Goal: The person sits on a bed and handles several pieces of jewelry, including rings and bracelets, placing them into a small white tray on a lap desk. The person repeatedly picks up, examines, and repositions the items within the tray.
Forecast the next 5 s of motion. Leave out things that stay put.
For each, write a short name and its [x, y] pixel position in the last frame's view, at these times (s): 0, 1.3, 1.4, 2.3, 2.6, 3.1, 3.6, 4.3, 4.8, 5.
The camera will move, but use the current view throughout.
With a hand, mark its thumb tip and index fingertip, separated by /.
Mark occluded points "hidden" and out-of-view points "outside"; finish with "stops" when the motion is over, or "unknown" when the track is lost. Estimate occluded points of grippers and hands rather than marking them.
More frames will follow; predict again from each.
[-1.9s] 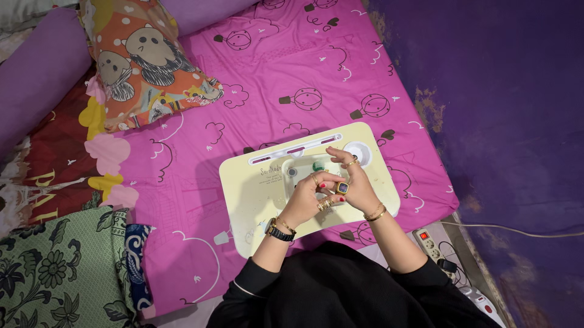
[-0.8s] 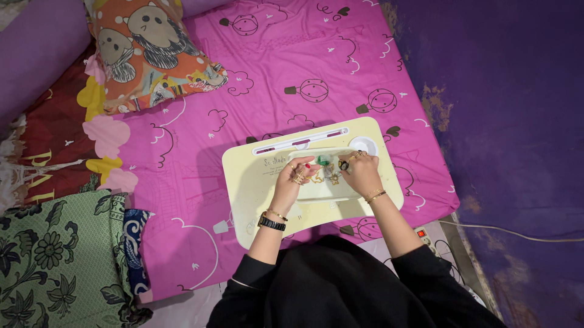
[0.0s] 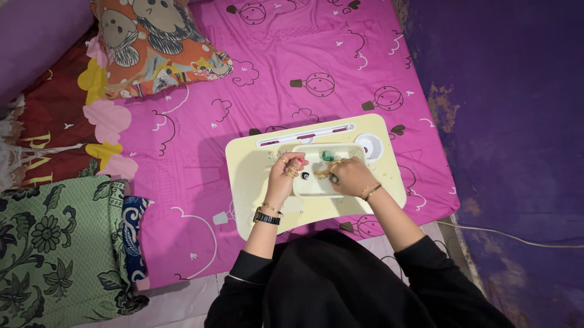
small white tray: [328, 169] [328, 169] [328, 169] [332, 167] [331, 176] [339, 180] [347, 177] stops
gold ring with large dark stone: [334, 179] [354, 166] [358, 167] [351, 156] [353, 165] [377, 170] [362, 166] [323, 164] [326, 157] [326, 163]
gold chain bracelet: [322, 173] [349, 157] [350, 157] [350, 152] [350, 162] [364, 170] stops
wide ornate gold ring: [292, 170] [293, 166] [295, 167] [299, 166] [298, 168] [301, 168] stops
right hand: [334, 182]/[331, 170] [349, 175]/[353, 162] [354, 176]/[357, 160] [348, 162]/[352, 149] [347, 172]/[355, 161] [371, 178]/[378, 162] [360, 175]/[359, 162] [326, 166]/[318, 160] [331, 167]/[320, 161] [333, 167]/[322, 159]

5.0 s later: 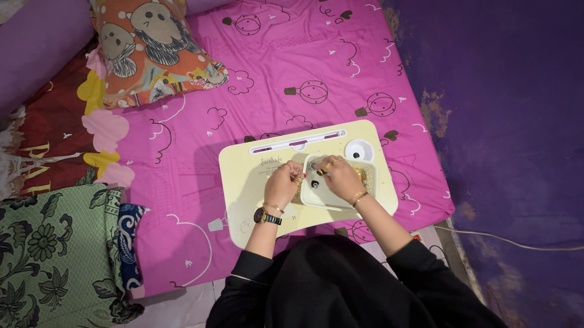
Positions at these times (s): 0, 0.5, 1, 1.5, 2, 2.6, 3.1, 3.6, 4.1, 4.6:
wide ornate gold ring: [298, 179] [330, 179] [334, 173] [336, 167] [337, 164] [338, 163] [339, 163] [338, 165] [334, 166] [329, 166]
left hand: [302, 177]/[301, 171] [341, 171]/[311, 133] [341, 165]/[307, 130] [339, 160]/[311, 127] [343, 161]/[320, 132] [343, 157]/[341, 151] [342, 159]/[332, 142] [341, 164]/[334, 152] [312, 153]/[312, 150] [314, 161]/[312, 155]
right hand: [328, 175]/[317, 167] [336, 179]/[330, 170] [340, 171]/[339, 162] [342, 165]/[340, 154] [343, 169]/[344, 153] [343, 168]/[352, 158] [346, 164]/[355, 154] [342, 166]/[352, 153] [334, 170]/[338, 166] [330, 170]/[331, 168]

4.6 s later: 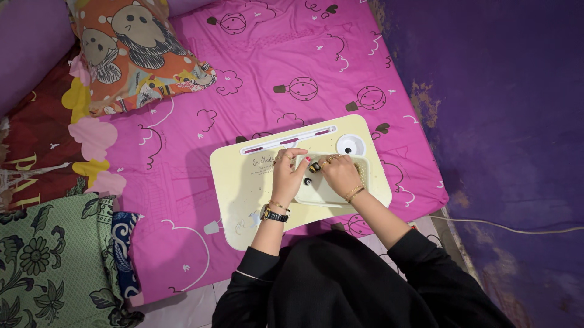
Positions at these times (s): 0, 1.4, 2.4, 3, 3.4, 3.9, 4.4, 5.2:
gold band ring: hidden hidden hidden hidden hidden [442, 176] [467, 169] [391, 175]
left hand: [308, 161]/[305, 154] [314, 170]/[314, 167] [359, 175]/[363, 168] [358, 172]/[357, 151] [379, 176]/[381, 155] [434, 180]/[437, 156] [462, 176]/[467, 143] [384, 181]/[388, 153]
right hand: [324, 169]/[324, 166] [332, 169]/[331, 168] [410, 167]/[344, 155] [410, 172]/[347, 150] [433, 174]/[370, 152] [492, 197]/[443, 150] [437, 191]/[465, 139] [365, 193]/[386, 145]

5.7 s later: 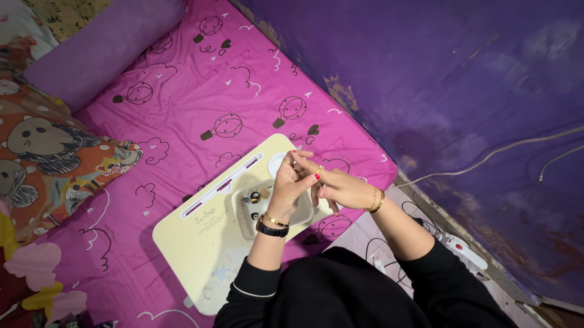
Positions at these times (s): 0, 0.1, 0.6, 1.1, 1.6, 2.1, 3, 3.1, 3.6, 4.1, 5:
gold band ring: [318, 170] [321, 172] [284, 166] [274, 173] [268, 190] [266, 190] hidden hidden hidden hidden hidden
thin gold ring: hidden hidden hidden hidden hidden hidden [281, 178] [282, 178] [285, 178] [286, 175] [279, 165]
left hand: [315, 177]/[308, 155] [317, 178]/[309, 157] [284, 173]/[273, 161] [273, 180]/[264, 171] [241, 190]/[238, 180] [240, 186]/[240, 179] [286, 184]/[283, 151] [298, 190]/[281, 152] [296, 193]/[288, 152] [296, 195]/[284, 149] [236, 175]/[274, 145]
right hand: [316, 193]/[297, 154] [339, 186]/[300, 157] [312, 163]/[288, 167] [281, 169]/[279, 174] [271, 199]/[272, 199] [269, 199]/[271, 195] [288, 179]/[282, 175] [288, 180]/[283, 175] [290, 180]/[283, 175] [290, 176]/[279, 169] [290, 172]/[286, 163]

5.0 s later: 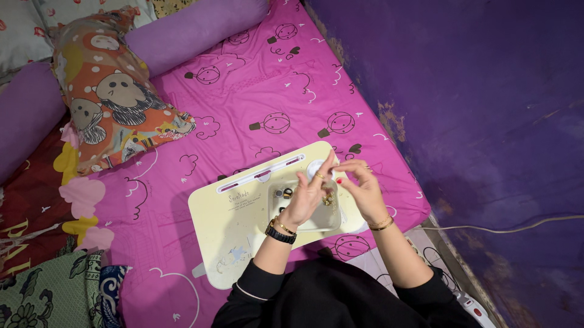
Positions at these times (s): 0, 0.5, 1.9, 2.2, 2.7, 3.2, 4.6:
thin gold ring: [330, 173] [332, 182] [341, 177] [344, 175] [341, 169] [318, 170] [305, 193]
left hand: [295, 170]/[334, 153] [305, 177]/[342, 160] [316, 188]/[347, 156] [323, 191]/[347, 156] [308, 181]/[345, 157] [309, 177]/[320, 173] [288, 184]/[283, 173]
right hand: [340, 183]/[338, 173] [334, 185]/[324, 176] [345, 178]/[334, 161] [347, 175]/[340, 156] [345, 174]/[336, 158] [323, 177]/[324, 165] [305, 200]/[313, 196]

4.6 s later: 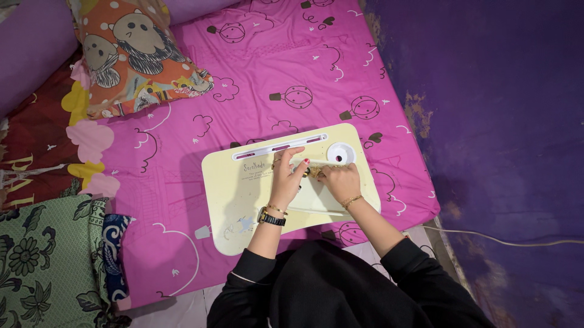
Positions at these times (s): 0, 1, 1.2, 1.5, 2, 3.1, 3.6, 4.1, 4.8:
gold ring with ornament: hidden [354, 168] [363, 172] [376, 179] [360, 172] [347, 161] [342, 159] [325, 173] [316, 171]
left hand: [308, 162]/[303, 150] [329, 163]/[332, 160] [337, 166]/[338, 146] [368, 186]/[378, 170] [357, 179]/[360, 139] [339, 169]/[341, 158] [318, 158]/[322, 151] [309, 160]/[311, 152] [308, 161]/[310, 155]
right hand: [318, 180]/[328, 177] [320, 189]/[343, 145] [385, 181]/[364, 141] [468, 185]/[393, 138] [471, 196]/[389, 144] [352, 172]/[362, 152] [343, 166]/[344, 154] [325, 184]/[327, 170] [323, 183]/[321, 174]

